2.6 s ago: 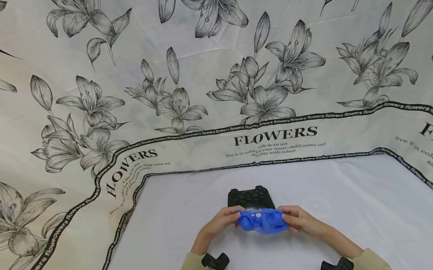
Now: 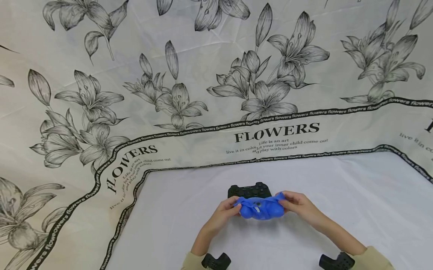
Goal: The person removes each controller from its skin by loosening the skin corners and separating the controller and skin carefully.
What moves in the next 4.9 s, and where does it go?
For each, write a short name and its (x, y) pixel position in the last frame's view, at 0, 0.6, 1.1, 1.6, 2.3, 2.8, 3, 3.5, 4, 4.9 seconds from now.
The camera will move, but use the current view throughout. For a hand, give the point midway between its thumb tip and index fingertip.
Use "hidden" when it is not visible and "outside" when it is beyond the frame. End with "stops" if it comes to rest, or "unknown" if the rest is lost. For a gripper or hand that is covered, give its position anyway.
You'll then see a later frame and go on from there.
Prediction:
blue silicone controller skin: (260, 208) (266, 212) (262, 218) (259, 217) (263, 215) (265, 215) (266, 214) (268, 213) (273, 212) (274, 213)
left hand: (250, 203) (253, 206) (253, 209) (250, 211) (257, 212) (255, 211) (256, 209) (256, 204) (259, 207) (261, 204)
right hand: (283, 198) (283, 198) (277, 208) (279, 204) (280, 200) (284, 195) (286, 202) (283, 203) (286, 195) (286, 200)

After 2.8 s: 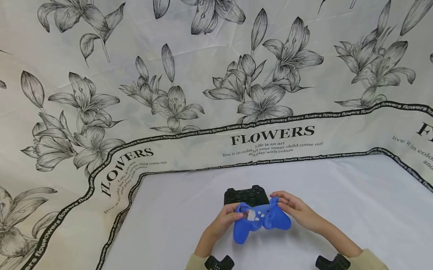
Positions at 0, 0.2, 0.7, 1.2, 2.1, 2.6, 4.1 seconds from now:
blue silicone controller skin: (261, 218) (263, 217) (264, 216) (270, 215) (270, 216) (266, 214) (271, 215)
left hand: (251, 214) (253, 212) (253, 206) (256, 210) (258, 207) (255, 204) (259, 206)
right hand: (280, 198) (282, 205) (279, 206) (282, 197) (282, 203) (285, 203) (292, 202)

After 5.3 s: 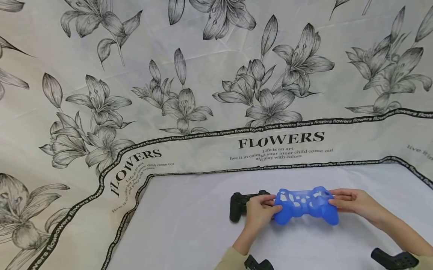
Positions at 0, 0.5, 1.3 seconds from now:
blue silicone controller skin: (305, 205) (313, 203) (315, 207)
left hand: (285, 200) (294, 198) (296, 199)

